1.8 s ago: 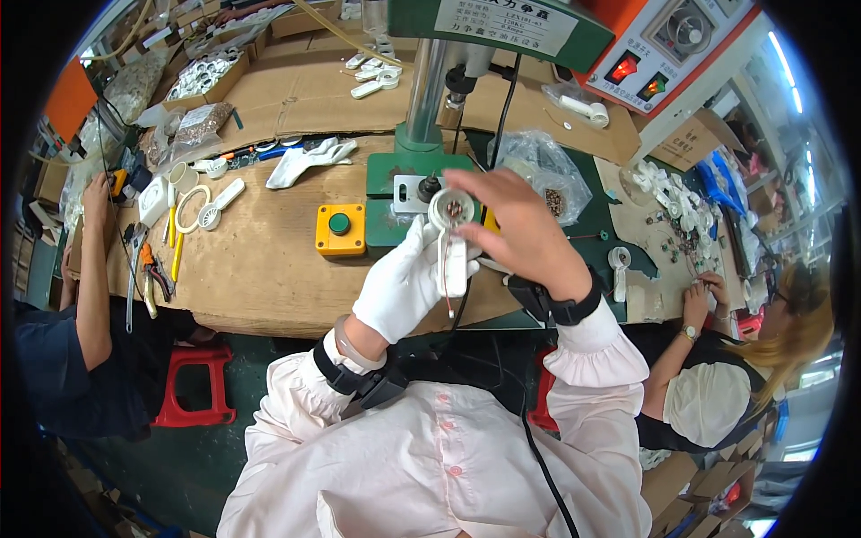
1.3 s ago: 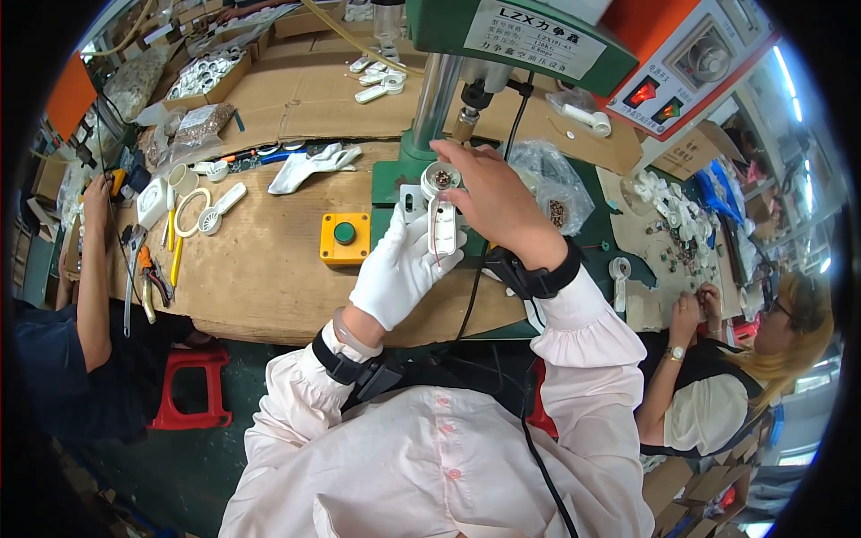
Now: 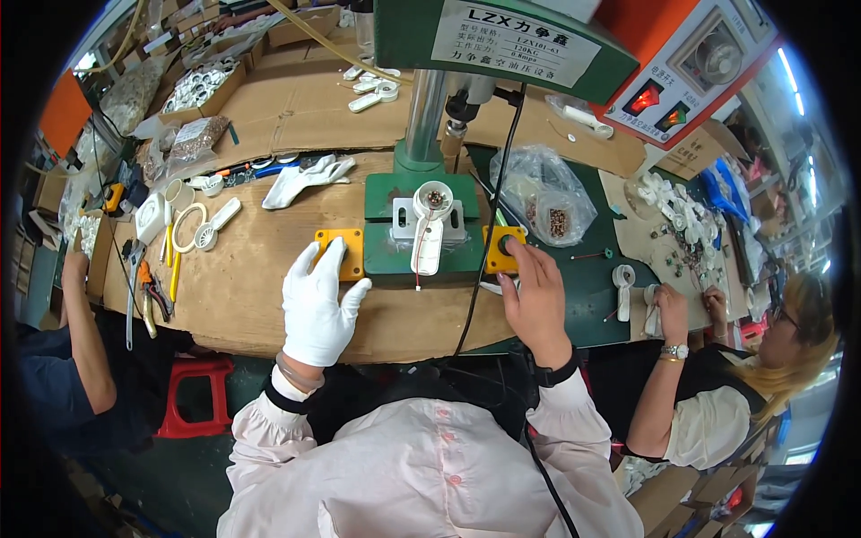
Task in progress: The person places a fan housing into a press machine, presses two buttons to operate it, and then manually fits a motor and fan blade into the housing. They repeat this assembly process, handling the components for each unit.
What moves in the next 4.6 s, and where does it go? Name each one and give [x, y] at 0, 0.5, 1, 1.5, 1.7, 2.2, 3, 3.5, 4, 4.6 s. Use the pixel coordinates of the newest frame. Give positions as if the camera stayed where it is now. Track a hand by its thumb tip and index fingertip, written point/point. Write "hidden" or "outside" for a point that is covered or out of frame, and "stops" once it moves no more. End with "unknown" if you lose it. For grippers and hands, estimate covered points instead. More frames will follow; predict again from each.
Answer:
left hand: [361, 283]/[337, 243] [375, 290]/[350, 251] [396, 254]/[407, 234] [412, 245]/[440, 235] [412, 243]/[443, 233] [422, 253]/[451, 244] [422, 252]/[452, 243] [429, 252]/[455, 241] [428, 255]/[453, 243] [360, 280]/[337, 244]
right hand: [510, 275]/[515, 244] [514, 268]/[524, 241] [564, 239]/[561, 226] [555, 227]/[556, 225] [556, 227]/[555, 226] [558, 232]/[556, 227] [571, 216]/[570, 207] [451, 194]/[450, 187] [448, 195]/[443, 188] [513, 271]/[510, 242]

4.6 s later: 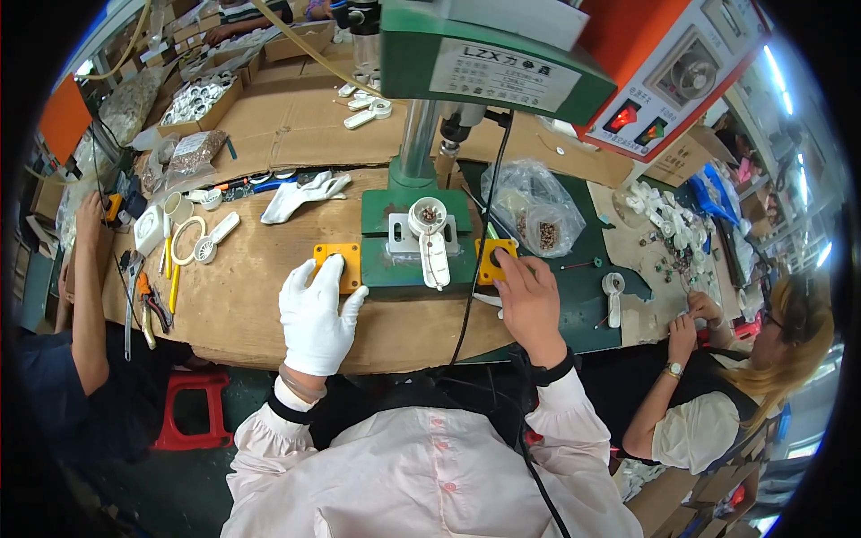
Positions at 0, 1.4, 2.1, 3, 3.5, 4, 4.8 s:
white plastic fan housing: [432, 242] [427, 241] [424, 242] hidden hidden hidden [327, 113]
white plastic fan housing: [613, 297] [613, 297] [613, 297] [613, 297] [608, 299] [575, 280] [437, 327]
left hand: [357, 290]/[335, 256] [410, 259]/[438, 247] [434, 268]/[434, 246] [314, 169]/[318, 163] [344, 120]/[343, 106] [308, 134]/[313, 121] [399, 284]/[430, 262]
right hand: [505, 279]/[501, 250] [506, 316]/[508, 298] [507, 316]/[509, 299] [587, 318]/[595, 306] [600, 318]/[615, 314] [571, 313]/[591, 307] [460, 305]/[450, 291]

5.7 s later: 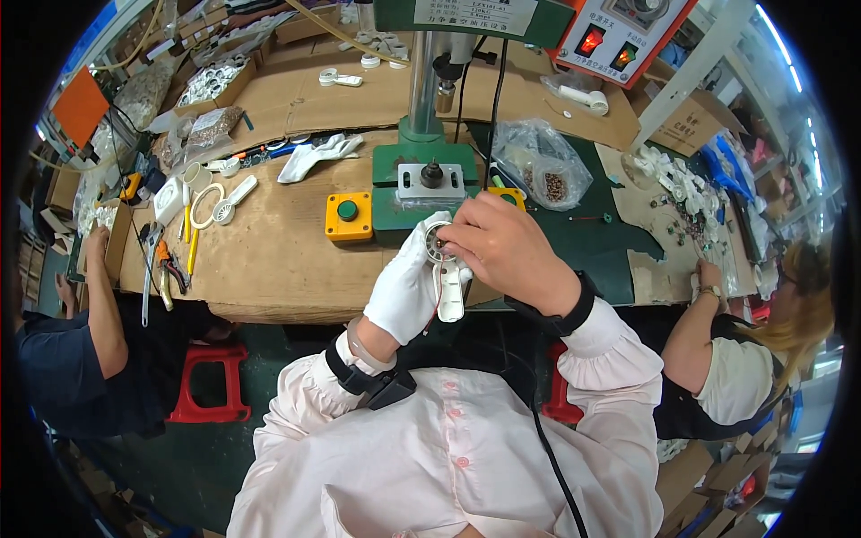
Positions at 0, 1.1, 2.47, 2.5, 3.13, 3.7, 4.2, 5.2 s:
white plastic fan housing: [447, 269] [428, 245] [441, 246] [441, 243] [436, 184] stops
left hand: [417, 231]/[446, 217] [396, 215]/[420, 194] [411, 215]/[434, 196] [412, 213]/[435, 195] [419, 191]/[442, 178] [356, 237]/[337, 202] [328, 243]/[302, 215] [321, 251]/[298, 228]
right hand: [450, 253]/[448, 239] [434, 308]/[424, 303] [448, 240]/[445, 202] [448, 237]/[444, 199] [441, 171]/[434, 139] [519, 222]/[515, 201] [562, 194]/[560, 186] [566, 179]/[566, 175]

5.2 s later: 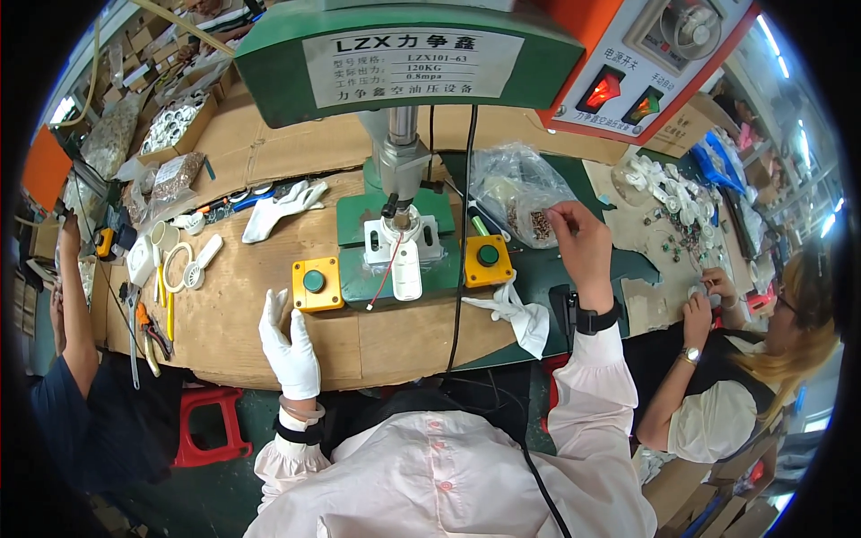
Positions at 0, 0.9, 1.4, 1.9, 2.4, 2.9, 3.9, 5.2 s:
white plastic fan housing: [404, 256] [404, 256] [404, 256] [404, 256] [404, 256] [402, 254] [407, 248] [420, 305]
left hand: [295, 315]/[269, 292] [299, 314]/[276, 290] [301, 313]/[277, 289] [332, 309]/[307, 273] [346, 324]/[328, 291] [363, 256]/[401, 243] [398, 252]/[430, 247] [444, 329]/[432, 282]
right hand: [553, 216]/[554, 210] [408, 216]/[408, 210] [434, 217]/[421, 200] [496, 280]/[493, 249] [514, 316]/[518, 294] [512, 319]/[514, 301] [511, 316]/[510, 306] [435, 323]/[434, 315]

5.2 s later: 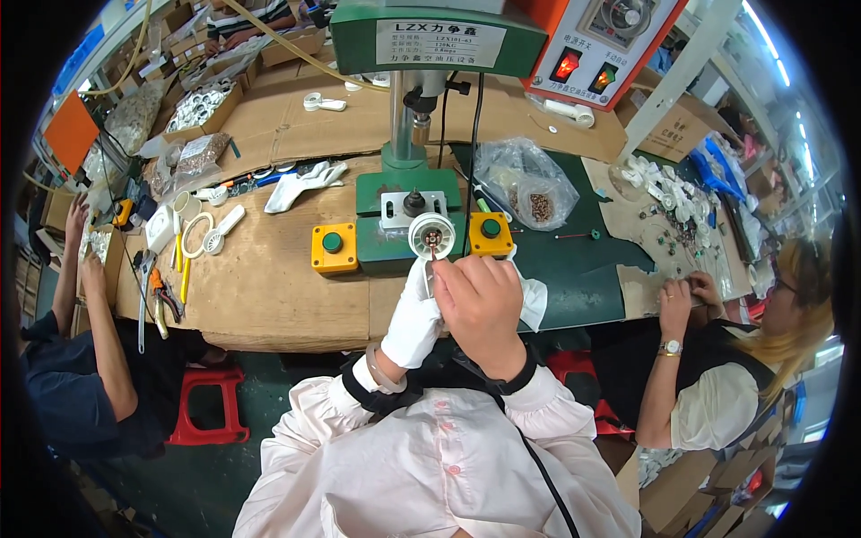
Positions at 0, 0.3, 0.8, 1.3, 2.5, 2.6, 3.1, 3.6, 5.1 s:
white plastic fan housing: [429, 260] [430, 261] [428, 259] [373, 228] hidden hidden [360, 96] stops
white plastic fan housing: hidden [617, 273] [617, 273] [617, 273] [618, 274] [610, 271] [456, 291] [424, 324] [430, 316]
left hand: [449, 290]/[440, 249] [450, 291]/[440, 250] [446, 288]/[434, 245] [374, 240]/[384, 228] [272, 182]/[294, 166] [318, 229]/[341, 208] [413, 257]/[457, 246] [409, 268]/[447, 257] [438, 300]/[441, 264]
right hand: [442, 279]/[441, 269] [441, 281]/[442, 270] [445, 282]/[442, 268] [510, 288]/[508, 280] [602, 290]/[633, 271] [595, 289]/[628, 266] [455, 310]/[476, 262] [455, 281]/[445, 266] [439, 284]/[441, 275]

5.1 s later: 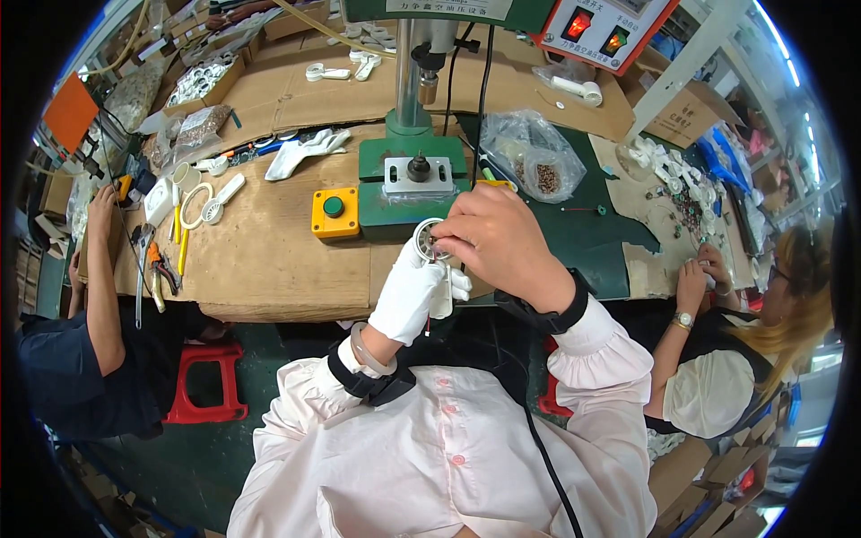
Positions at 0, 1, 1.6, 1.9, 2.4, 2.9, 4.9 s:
white plastic fan housing: [437, 266] [438, 270] [435, 270] [436, 266] [439, 217] [427, 179] [429, 189]
left hand: [442, 268]/[445, 231] [443, 275]/[448, 236] [442, 274]/[447, 237] [441, 269]/[445, 233] [437, 228]/[444, 191] [405, 193]/[434, 174] unknown
right hand: [443, 249]/[446, 240] [443, 248]/[441, 237] [441, 249]/[438, 237] [447, 245]/[439, 223] [446, 213]/[429, 162] [432, 166]/[418, 121] [552, 177]/[552, 172]

